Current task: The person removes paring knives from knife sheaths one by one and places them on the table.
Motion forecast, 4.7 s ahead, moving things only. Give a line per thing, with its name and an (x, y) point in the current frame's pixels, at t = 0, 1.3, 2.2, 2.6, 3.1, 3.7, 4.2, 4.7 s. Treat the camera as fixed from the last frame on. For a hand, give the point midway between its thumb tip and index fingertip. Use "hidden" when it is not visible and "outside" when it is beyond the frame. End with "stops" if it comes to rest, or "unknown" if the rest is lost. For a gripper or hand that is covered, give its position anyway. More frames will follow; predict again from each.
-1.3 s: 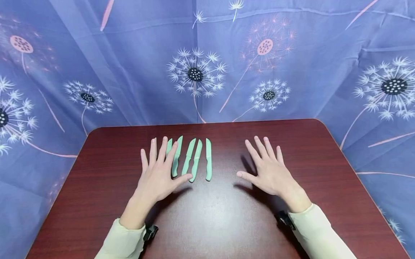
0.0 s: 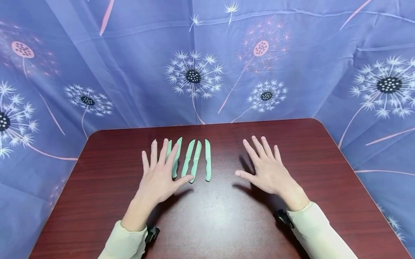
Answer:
left hand: (187, 160) (194, 148) (210, 137) stops

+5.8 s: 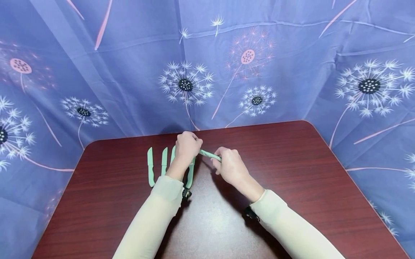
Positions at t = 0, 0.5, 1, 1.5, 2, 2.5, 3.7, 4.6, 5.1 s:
mint green paring knife: (213, 156) (219, 149) (219, 150) (218, 152) (217, 155) (217, 158) (216, 161) (215, 164) (214, 164)
mint green knife sheath: (202, 152) (206, 147) (203, 149) (202, 152) (201, 156) (200, 160) (201, 164) stops
left hand: (202, 142) (203, 145) (203, 150) (203, 154) (204, 157) (204, 162) (204, 164) (205, 167) (206, 167)
right hand: (216, 159) (221, 152) (223, 152) (223, 155) (223, 157) (222, 160) (219, 162) (218, 165) (217, 165)

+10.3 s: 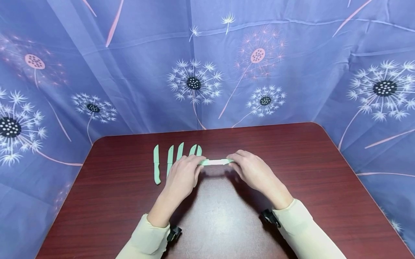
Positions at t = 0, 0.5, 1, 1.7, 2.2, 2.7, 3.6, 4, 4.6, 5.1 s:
mint green paring knife: (225, 161) (226, 162) (226, 162) (228, 162) (230, 163) (243, 164) (261, 160) (269, 160) (273, 160) (271, 162)
mint green knife sheath: (204, 163) (204, 162) (203, 162) (201, 159) (202, 159) (209, 157) (229, 154) (241, 153) (249, 151) hidden
left hand: (206, 163) (205, 163) (204, 162) (203, 160) (204, 160) (210, 158) (230, 155) (241, 153) (249, 151) (248, 152)
right hand: (230, 163) (231, 162) (233, 161) (235, 160) (238, 159) (245, 157) (259, 156) (265, 156) (269, 160) (267, 163)

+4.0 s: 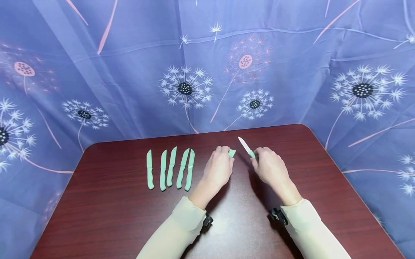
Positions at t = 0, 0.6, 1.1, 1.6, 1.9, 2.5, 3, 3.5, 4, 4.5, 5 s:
mint green paring knife: (251, 153) (258, 155) (256, 157) (254, 158) (255, 159) stops
mint green knife sheath: (231, 153) (239, 152) hidden hidden hidden hidden hidden (244, 162) stops
left hand: (233, 155) (241, 153) (240, 154) (244, 154) (244, 154) (245, 154) (245, 154) (241, 153) (232, 151) (218, 147) (201, 144)
right hand: (256, 157) (259, 160) (258, 164) (257, 165) (258, 165) (256, 164) (255, 162) (256, 160) (251, 157) (239, 158) (217, 170)

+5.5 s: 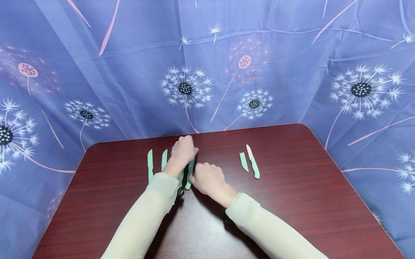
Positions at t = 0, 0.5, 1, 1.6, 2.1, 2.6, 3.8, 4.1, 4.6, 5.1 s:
mint green paring knife: (190, 173) (189, 173) (192, 173) (196, 167) (200, 160) (208, 154) (217, 160) (217, 164) (216, 167) (215, 167)
mint green knife sheath: (192, 162) hidden hidden (195, 159) (194, 153) (198, 147) (202, 160) (204, 166) stops
left hand: (197, 147) (199, 150) (198, 148) (196, 146) (193, 143) (194, 138) (204, 161) (206, 167) stops
right hand: (197, 176) (192, 179) (195, 179) (201, 175) (206, 167) (215, 160) (225, 161) (225, 164) (222, 169) (221, 169)

